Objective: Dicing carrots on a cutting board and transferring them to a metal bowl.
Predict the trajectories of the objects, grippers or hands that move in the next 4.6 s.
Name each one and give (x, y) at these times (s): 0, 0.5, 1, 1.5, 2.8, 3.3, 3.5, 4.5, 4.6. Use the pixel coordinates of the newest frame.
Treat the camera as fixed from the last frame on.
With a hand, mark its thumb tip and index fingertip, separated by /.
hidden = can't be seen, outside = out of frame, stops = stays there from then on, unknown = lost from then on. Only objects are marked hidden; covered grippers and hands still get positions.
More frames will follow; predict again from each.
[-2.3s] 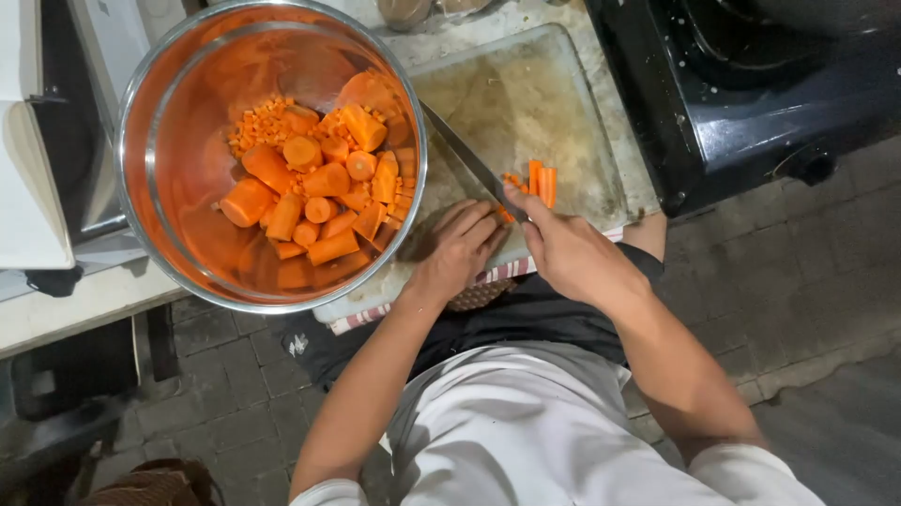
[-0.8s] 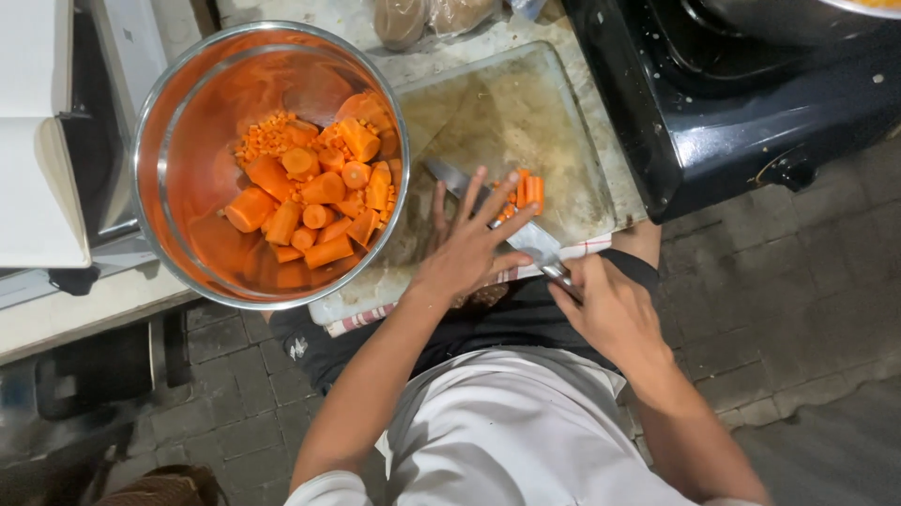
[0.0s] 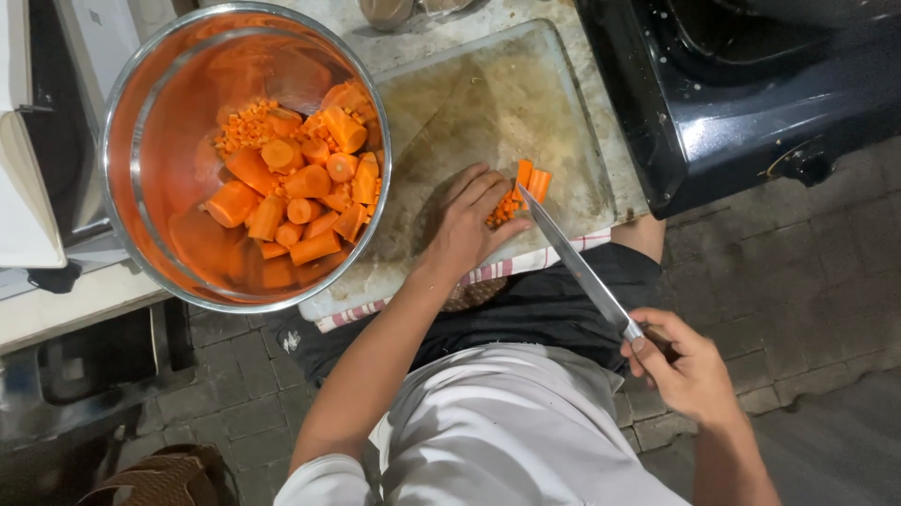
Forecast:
chef's knife with wooden handle: (586, 277) (585, 261) (557, 253) (502, 257) (631, 196) (575, 216) (520, 206) (494, 179) (494, 193)
small batch of diced carrot: (503, 209) (493, 210) (483, 210) hidden hidden hidden hidden hidden hidden
flat carrot slice: (524, 177) (516, 183) (515, 183) (515, 184) (512, 205) (510, 220) (505, 210) (499, 211) (501, 218)
left hand: (532, 224)/(512, 184) (511, 211)/(513, 210) (492, 204)/(465, 170) (498, 190)/(477, 154) (487, 201)/(523, 173) (507, 218)/(510, 220) (498, 224)/(506, 223) (492, 217)/(498, 214) (494, 216)/(499, 215)
right hand: (636, 341)/(628, 321) (638, 330)/(631, 309) (602, 304)/(589, 283) (519, 286)/(508, 262) (628, 301)/(636, 272) (600, 291)/(606, 246) (559, 282)/(552, 238) (545, 252)/(534, 210) (542, 261)/(529, 219)

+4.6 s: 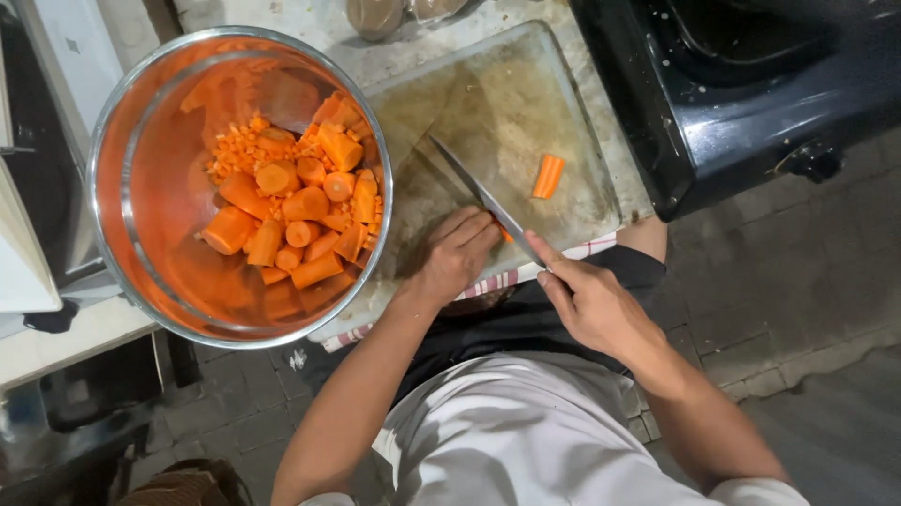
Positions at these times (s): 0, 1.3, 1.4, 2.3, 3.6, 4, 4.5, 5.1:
chef's knife with wooden handle: (496, 208) (557, 201) (569, 208) (589, 236) (550, 216) (531, 202) (525, 193) (522, 190)
flat carrot slice: (504, 232) (499, 213) (502, 209) (475, 174) (460, 167) stops
flat carrot slice: (548, 176) (548, 176) (548, 176) (548, 176) (529, 214) (530, 216) (526, 216) (522, 213)
left hand: (497, 232)/(502, 230) (500, 224)/(501, 174) (503, 220)/(504, 182) (471, 186)/(471, 186) (526, 221)/(532, 213) (520, 219)/(529, 211) stops
right hand: (548, 276)/(533, 234) (591, 267)/(592, 216) (597, 275)/(600, 226) (619, 315)/(617, 263) (602, 291)/(587, 245) (582, 282)/(568, 240) (578, 273)/(566, 227) (567, 263)/(557, 219)

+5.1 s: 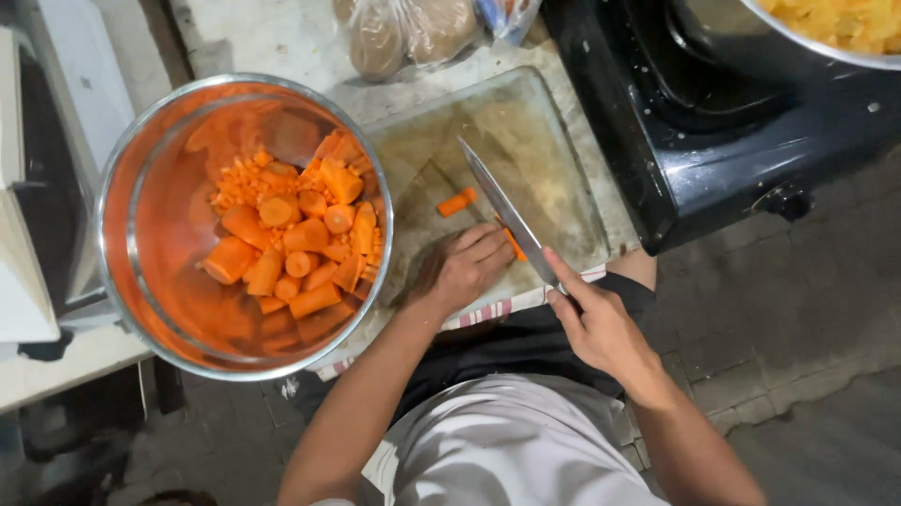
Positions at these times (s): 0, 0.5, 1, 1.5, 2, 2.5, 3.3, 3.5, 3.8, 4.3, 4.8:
chef's knife with wooden handle: (515, 225) (505, 219) (570, 232) (578, 242) (537, 256) (532, 258) (519, 256) (526, 247) (507, 248) (494, 236) (493, 237)
bunch of thin-cut carrot pieces: hidden hidden hidden hidden (471, 210) (506, 251) (503, 258) (502, 258) (498, 259) stops
left hand: (511, 256)/(517, 246) (513, 255)/(517, 250) (508, 251)/(509, 208) (520, 252)/(541, 232) (469, 228)/(472, 216) (504, 270)/(503, 257) (498, 274)/(498, 269) (501, 273)/(500, 268) (499, 273)/(500, 267) (500, 276)/(502, 270) (490, 274)/(497, 272)
right hand: (559, 295)/(548, 253) (548, 292)/(537, 251) (593, 301)/(598, 259) (597, 314)/(605, 273) (572, 323)/(572, 282) (572, 334)/(563, 286) (563, 336)/(551, 291) (568, 327)/(557, 280) (557, 327)/(545, 283) (538, 303)/(520, 257) (527, 305)/(545, 301)

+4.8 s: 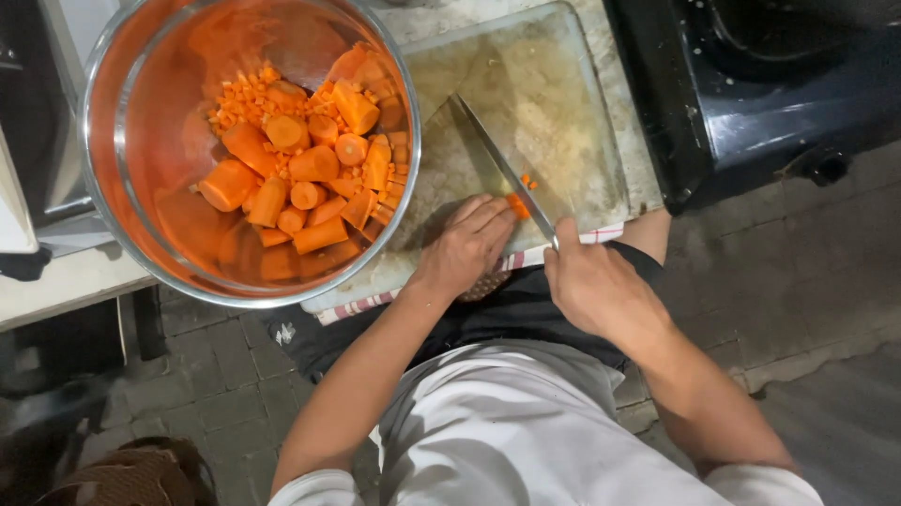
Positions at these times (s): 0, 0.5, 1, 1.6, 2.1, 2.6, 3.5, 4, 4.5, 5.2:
chef's knife with wooden handle: (515, 183) (516, 174) (501, 163) (496, 165) (496, 166) (502, 175) (493, 181) (483, 174) (486, 190) (479, 172)
left hand: (514, 218)/(521, 216) (515, 220)/(521, 218) (515, 219)/(521, 217) (514, 224)/(519, 220) (519, 225)/(521, 221) (518, 223)/(520, 218) (511, 232)/(512, 215) (500, 227)/(507, 213) (493, 225)/(500, 213) (499, 229)/(501, 219)
right hand: (547, 255)/(564, 254) (551, 235)/(564, 240) (530, 229)/(543, 229) (529, 242)/(541, 242) (527, 243)/(540, 234) (539, 243)/(550, 243) (529, 250)/(541, 251) (514, 250)/(526, 254) (524, 254)/(537, 259) (508, 244)/(517, 251)

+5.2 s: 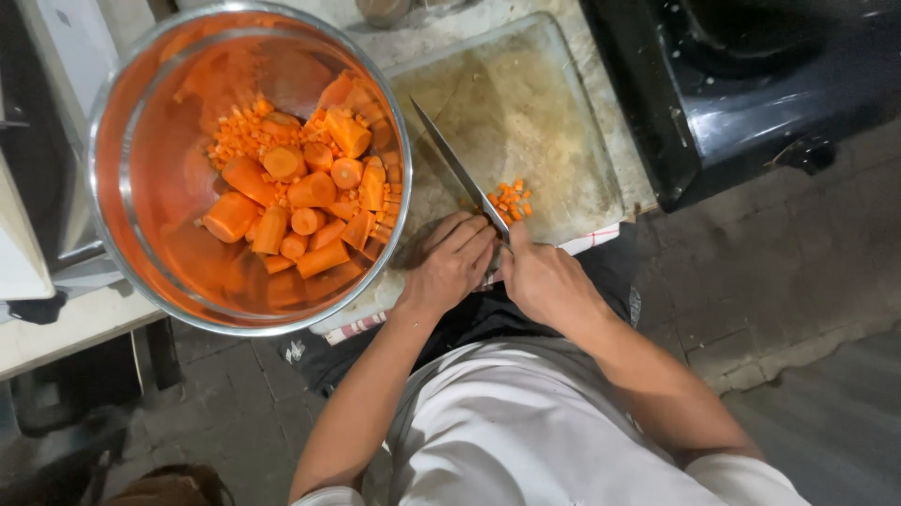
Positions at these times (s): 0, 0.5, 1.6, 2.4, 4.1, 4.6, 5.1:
chef's knife with wooden handle: (473, 186) (503, 190) (571, 214) (511, 251) (525, 168) stops
bunch of thin-cut carrot pieces: (511, 201) (509, 224) (516, 205) hidden hidden hidden hidden
thick carrot chunk: (348, 134) (348, 134) (348, 134) (348, 134) (289, 98) (498, 212) (509, 198)
left hand: (496, 240)/(497, 230) (486, 222)/(485, 214) (542, 217)/(486, 165) (513, 193)/(496, 150) (306, 135)/(289, 84) (498, 239)/(503, 176) (512, 233)/(522, 202)
right hand: (506, 254)/(516, 259) (555, 261)/(558, 232) (607, 263)/(605, 247) (516, 290)/(514, 269) unknown

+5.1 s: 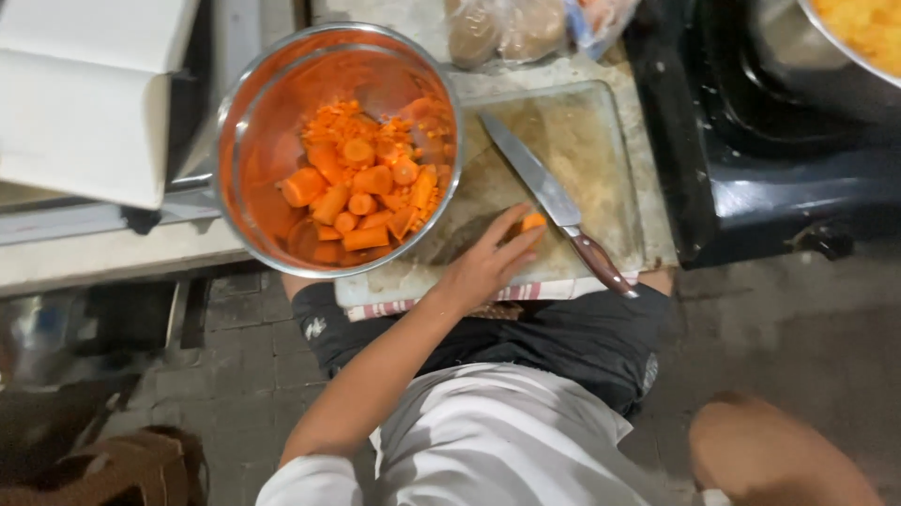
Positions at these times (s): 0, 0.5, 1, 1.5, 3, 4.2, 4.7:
chef's knife with wooden handle: (559, 204) (546, 194) (539, 223) (531, 224) (522, 213) (560, 219) (597, 212)
thick carrot chunk: (532, 222) (533, 228) (534, 223) (542, 214) (540, 217) (554, 215) (554, 218)
left hand: (529, 255)/(543, 227) (530, 240)/(539, 229) (536, 234)/(541, 227) (537, 227)/(540, 219) (533, 226)/(540, 224) (550, 200)/(557, 180) (544, 202)/(557, 197)

